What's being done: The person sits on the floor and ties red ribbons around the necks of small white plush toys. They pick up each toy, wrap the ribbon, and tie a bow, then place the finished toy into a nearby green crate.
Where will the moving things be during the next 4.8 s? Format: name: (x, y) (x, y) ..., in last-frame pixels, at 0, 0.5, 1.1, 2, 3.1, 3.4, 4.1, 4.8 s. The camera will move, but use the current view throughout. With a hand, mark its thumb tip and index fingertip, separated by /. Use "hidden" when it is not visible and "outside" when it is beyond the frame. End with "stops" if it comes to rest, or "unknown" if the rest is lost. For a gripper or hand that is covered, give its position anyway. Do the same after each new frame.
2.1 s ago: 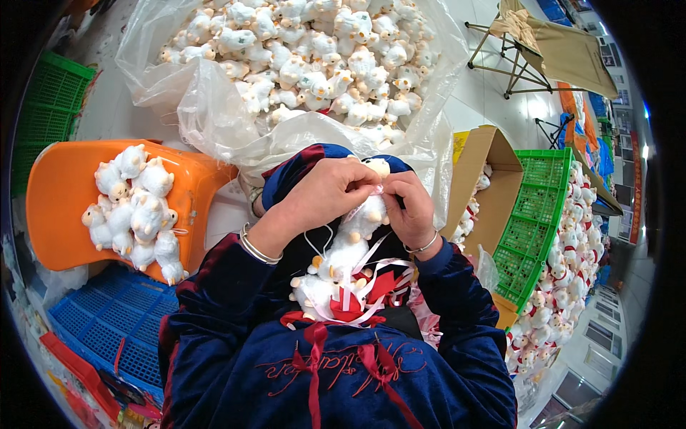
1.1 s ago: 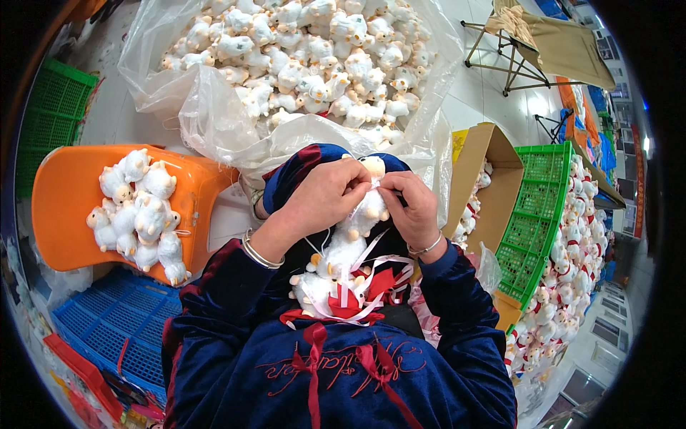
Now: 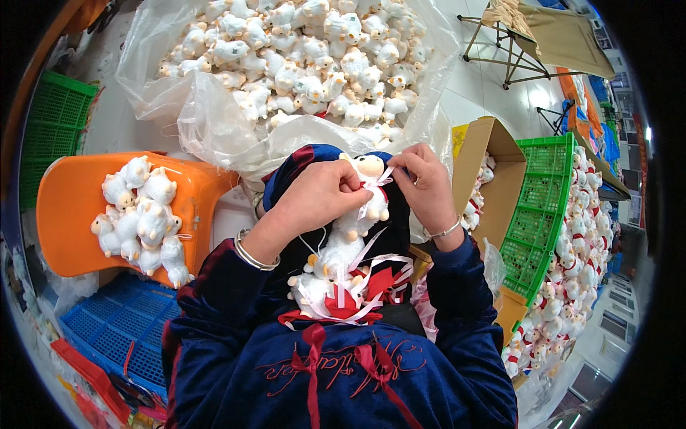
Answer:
white plush toy: (366, 199) (366, 201) (365, 200) (366, 201) (363, 201) (362, 202) (355, 199) (350, 194)
red cloth with pale ribbon ties: (375, 184) (374, 184) (376, 184) (378, 183) (373, 179) (370, 181) (361, 182) (360, 172)
left hand: (367, 196)/(350, 193) (361, 199)/(350, 191) (358, 187)/(351, 187) (370, 178)/(355, 179) (365, 172)/(350, 188) (363, 178)/(351, 183) (342, 198)/(334, 208) (357, 170)/(326, 171)
right hand: (394, 173)/(393, 165) (405, 180)/(392, 186) (387, 185)/(388, 177) (379, 186)/(377, 186) (381, 176)/(380, 187) (380, 176)/(380, 185) (378, 195)/(376, 205) (364, 176)/(371, 186)

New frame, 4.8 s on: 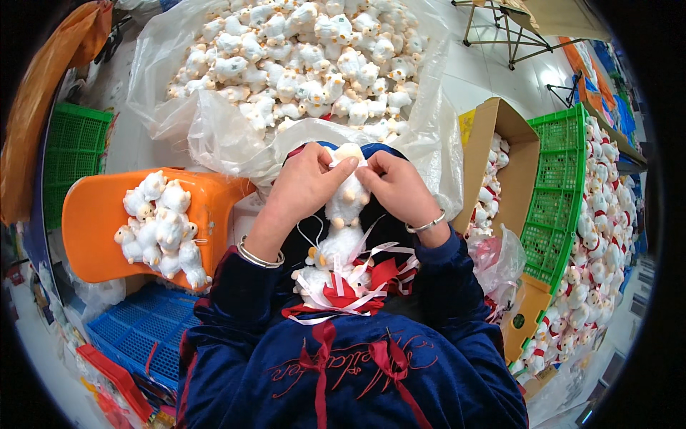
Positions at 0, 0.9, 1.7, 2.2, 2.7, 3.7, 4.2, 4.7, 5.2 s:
white plush toy: (347, 188) (530, 151) hidden hidden hidden hidden hidden hidden hidden
white plush toy: (339, 246) (339, 246) (339, 246) (339, 246) (339, 246) (339, 246) (327, 247) (328, 247) (356, 253)
red cloth with pale ribbon ties: (355, 165) (530, 153) hidden hidden hidden hidden hidden hidden hidden
red cloth with pale ribbon ties: hidden (387, 270) (358, 273) (359, 222) (351, 198) (333, 192) (293, 177) (306, 169) (334, 191)
left hand: (350, 163)/(323, 168) (333, 157)/(325, 138) (330, 243)/(336, 227) (355, 231)/(356, 232) (345, 198)/(350, 198) (337, 190)/(337, 181) (279, 169)/(289, 159) (297, 163)/(305, 165) (329, 188)/(324, 187)
right hand: (359, 169)/(369, 178) (523, 171)/(544, 165) (384, 230)/(380, 228) (398, 171)/(386, 160) (364, 210)/(361, 211) (349, 184)/(355, 180) (339, 256)/(336, 235) (341, 263)/(323, 236) (393, 251)/(376, 179)

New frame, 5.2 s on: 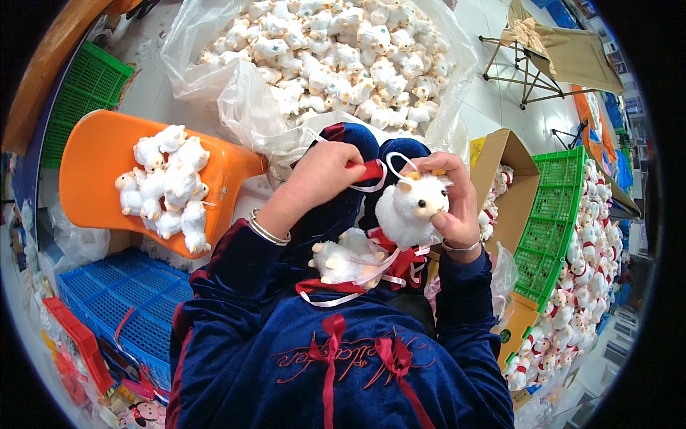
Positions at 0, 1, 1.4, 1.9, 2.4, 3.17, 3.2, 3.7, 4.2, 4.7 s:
white plush toy: (413, 208) (391, 182) (393, 171) (385, 167) (383, 164) (380, 164) (380, 164) (383, 167) stops
red cloth with pale ribbon ties: (369, 171) (363, 154) (369, 162) (365, 162) (402, 171) (391, 166) (391, 166) (386, 155) (386, 157) (394, 154)
left hand: (361, 170)/(354, 170) (392, 193)/(390, 171) (393, 178)/(384, 160) (386, 171)/(371, 166) (367, 173)/(356, 171) (368, 168)/(359, 163) (368, 166)/(359, 160) (383, 158)/(375, 154) (382, 158)/(384, 152) (378, 133)/(384, 150)
right hand: (436, 217)/(420, 159) (411, 174)/(402, 159) (413, 164)/(412, 162) (397, 170)/(399, 168) (387, 183)/(400, 169) (390, 165)/(396, 167) (391, 164)/(395, 165) (397, 156)/(401, 154) (392, 156)/(397, 157) (395, 161)/(394, 153)

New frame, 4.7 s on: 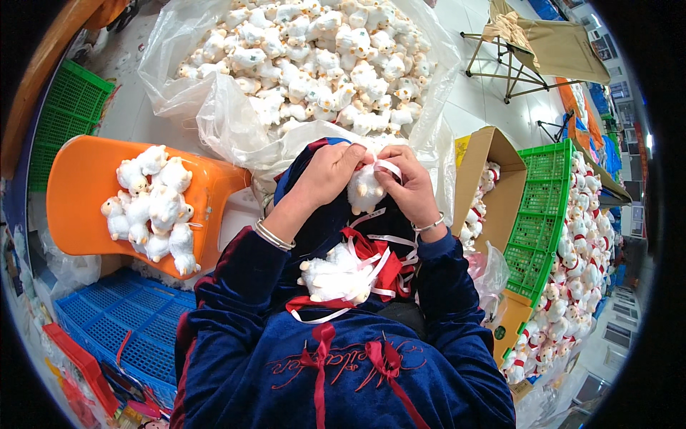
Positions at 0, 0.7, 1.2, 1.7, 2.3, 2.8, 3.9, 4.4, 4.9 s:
red cloth with pale ribbon ties: (377, 166) (363, 158) (363, 161) (376, 161) (383, 161) (389, 160) (374, 166) stops
left hand: (360, 146)/(367, 162) (379, 169)/(370, 168) (375, 166)/(371, 166) (369, 166)/(371, 169) (367, 163)/(373, 162) (368, 160)/(372, 157) (363, 171)/(367, 162) stops
right hand: (378, 173)/(377, 165) (368, 164)/(367, 163) (393, 161)/(370, 140) (394, 158)/(389, 153) (408, 136)/(408, 145) (420, 152)/(423, 164) (373, 169)/(377, 166) (391, 173)/(393, 167) (388, 152)/(389, 173)

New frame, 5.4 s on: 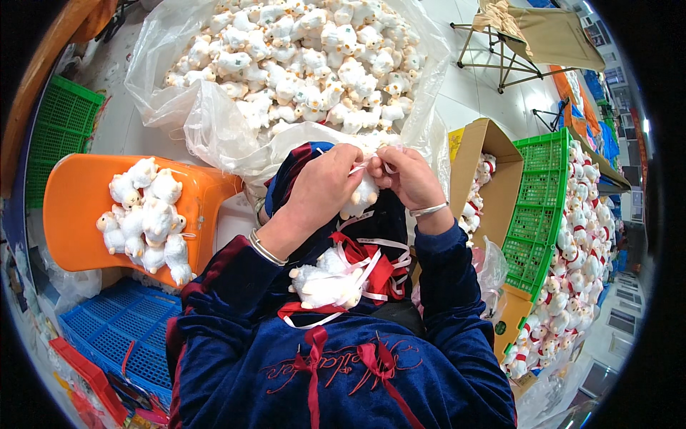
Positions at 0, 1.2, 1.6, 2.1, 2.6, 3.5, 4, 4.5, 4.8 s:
red cloth with pale ribbon ties: (363, 165) (369, 169) (373, 155) (367, 161) (372, 153) (364, 167) (360, 164) (364, 169) (365, 168)
left hand: (361, 170)/(358, 161) (357, 168)/(351, 166) (360, 166)/(354, 165) (360, 168)/(355, 165) (359, 166)/(356, 163) (352, 164)/(349, 162) (353, 167)/(348, 166) (356, 175)/(348, 176) (355, 177)/(349, 176)
right hand: (380, 149)/(375, 166) (418, 136)/(409, 125) (390, 148)/(385, 142) (373, 161)/(373, 145) (390, 138)/(381, 133) (368, 180)/(370, 180) (357, 162)/(358, 153) (375, 168)/(374, 167) (372, 157)/(375, 162)

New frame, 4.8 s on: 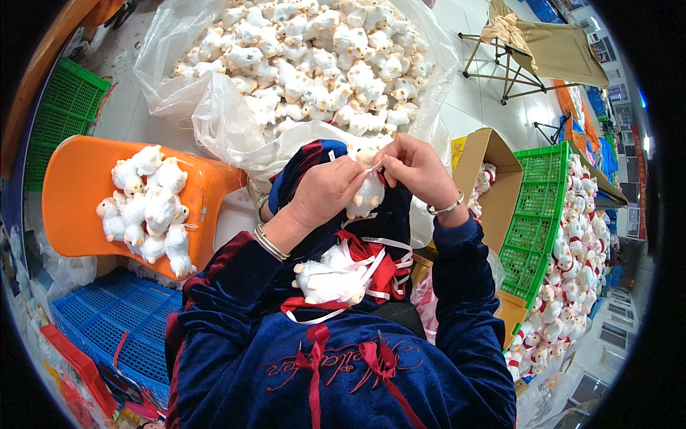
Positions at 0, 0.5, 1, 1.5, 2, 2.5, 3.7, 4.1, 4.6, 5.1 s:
white plush toy: (367, 186) (366, 189) (369, 185) (368, 185) (372, 185) (370, 184) (360, 184) (357, 183) stops
red cloth with pale ribbon ties: (374, 168) (369, 168) (378, 169) (375, 170) (381, 170) (376, 169) (354, 185) (352, 185) (356, 188) (361, 187)
left hand: (364, 176)/(358, 175) (364, 178)/(361, 174) (366, 179)/(362, 177) (366, 181)/(363, 178) (370, 183)/(368, 179) (360, 182)/(360, 166) (347, 186)/(347, 205) (351, 191)/(345, 198) (355, 185)/(354, 195) (357, 192)/(355, 197)
right hand: (381, 158)/(384, 162) (370, 159)/(380, 168) (391, 142)/(395, 149) (382, 170)/(386, 163) (402, 151)/(390, 173) (392, 152)/(397, 164) (384, 169)/(379, 175) (364, 183)/(368, 182) (360, 190)/(363, 184) (370, 189)/(375, 183)

